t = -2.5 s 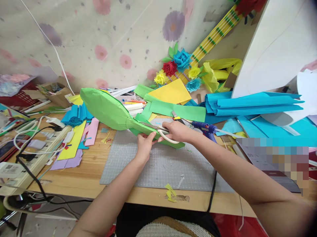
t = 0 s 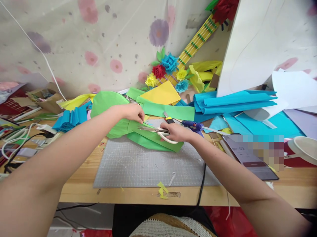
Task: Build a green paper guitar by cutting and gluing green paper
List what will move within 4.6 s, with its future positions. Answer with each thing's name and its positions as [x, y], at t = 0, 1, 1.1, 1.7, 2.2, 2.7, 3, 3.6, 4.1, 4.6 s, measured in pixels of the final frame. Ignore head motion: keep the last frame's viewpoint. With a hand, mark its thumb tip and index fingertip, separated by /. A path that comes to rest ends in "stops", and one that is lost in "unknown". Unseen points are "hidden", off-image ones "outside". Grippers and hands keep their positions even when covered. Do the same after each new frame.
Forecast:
white-handled scissors: [159, 132] [157, 132] [156, 131] [155, 131] [154, 131] [155, 128] [154, 130] [153, 131] stops
right hand: [160, 139]/[162, 133] [153, 137]/[161, 137] [152, 137]/[160, 137] [151, 135]/[160, 136] [151, 137]/[160, 136] [151, 133]/[159, 133] [151, 135]/[158, 134] [151, 137]/[157, 134] [150, 136]/[157, 133] [149, 135]/[155, 132]

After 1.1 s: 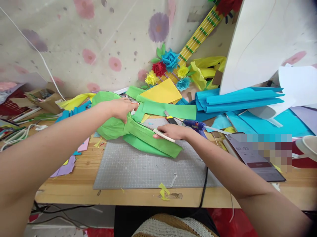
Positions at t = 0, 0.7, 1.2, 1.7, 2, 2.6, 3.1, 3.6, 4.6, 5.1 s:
green paper guitar: [125, 126] [125, 126] [126, 127] [124, 126] [123, 127] [122, 127] [121, 127] [121, 127] [131, 94] [129, 103]
white-handled scissors: [157, 132] [155, 131] [154, 131] [155, 128] [155, 130] [154, 131] [153, 130] [152, 130] [152, 125] [149, 133]
left hand: [125, 123]/[135, 113] [125, 121]/[136, 110] [126, 121]/[136, 111] [128, 120]/[137, 109] [126, 123]/[133, 113] [125, 123]/[133, 112] [124, 123]/[133, 113] [128, 123]/[132, 113] [126, 121]/[118, 120] [126, 127]/[122, 121]
right hand: [152, 137]/[161, 137] [151, 135]/[160, 136] [151, 137]/[161, 136] [151, 134]/[159, 133] [152, 136]/[158, 134] [152, 137]/[158, 134] [151, 136]/[157, 133] [149, 136]/[156, 132] [144, 133]/[149, 130] [142, 138]/[149, 136]

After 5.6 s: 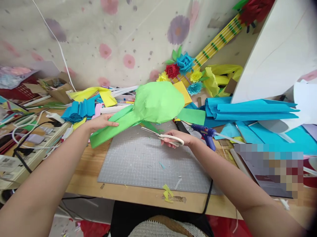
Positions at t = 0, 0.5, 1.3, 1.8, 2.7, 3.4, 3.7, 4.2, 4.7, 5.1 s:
green paper guitar: [146, 109] [145, 113] [145, 115] [145, 114] [145, 115] [145, 116] [145, 116] [146, 115] stops

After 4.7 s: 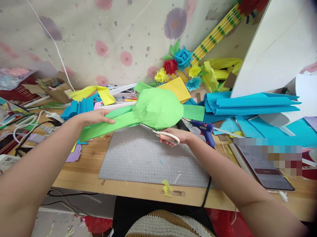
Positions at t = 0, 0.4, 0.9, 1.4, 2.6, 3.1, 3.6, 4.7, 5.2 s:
green paper guitar: [145, 112] [145, 112] [145, 112] [145, 112] [130, 115] [129, 116] stops
white-handled scissors: [161, 133] [161, 133] [160, 133] [160, 133] [157, 129] [156, 127] stops
right hand: [157, 136]/[162, 142] [158, 136]/[161, 142] [157, 136]/[162, 142] [158, 138]/[163, 141] [154, 134]/[161, 135] [153, 131]/[161, 134] stops

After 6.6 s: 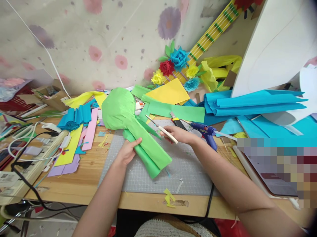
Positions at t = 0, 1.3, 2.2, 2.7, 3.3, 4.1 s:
green paper guitar: [128, 122] [134, 118] [116, 105] [107, 134] [107, 139] [116, 149]
white-handled scissors: [162, 130] [157, 115] [152, 121] [151, 135] [162, 128] [161, 141]
left hand: [144, 138]/[142, 134] [144, 144]/[143, 138] [144, 131]/[143, 129] [108, 172]/[96, 184] [139, 137]/[138, 128] [137, 129]/[132, 118]
right hand: [157, 136]/[164, 136] [149, 123]/[155, 119] [156, 130]/[156, 124] [158, 129]/[155, 131] [164, 132]/[164, 129] [164, 142]/[162, 138]

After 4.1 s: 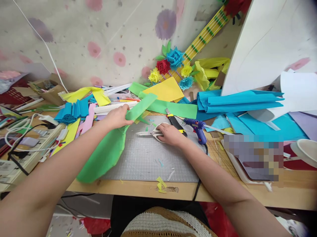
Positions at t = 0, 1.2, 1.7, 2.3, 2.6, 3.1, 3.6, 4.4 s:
green paper guitar: [113, 141] [114, 150] stops
blue hot glue gun: [197, 126] [198, 120] [161, 117] [158, 124] [157, 126] [168, 118] stops
left hand: [133, 123]/[129, 112] [130, 123]/[129, 123] [137, 130]/[132, 125] [131, 127]/[131, 125] [132, 128]/[131, 125] [137, 131]/[137, 127] [139, 129]/[137, 130] [129, 118]/[129, 121]
right hand: [158, 136]/[157, 132] [190, 124]/[194, 128] [157, 122]/[157, 124] [153, 128]/[156, 132] [153, 129]/[156, 134] [164, 119]/[163, 123] [166, 117]/[166, 121] [162, 119]/[163, 120]

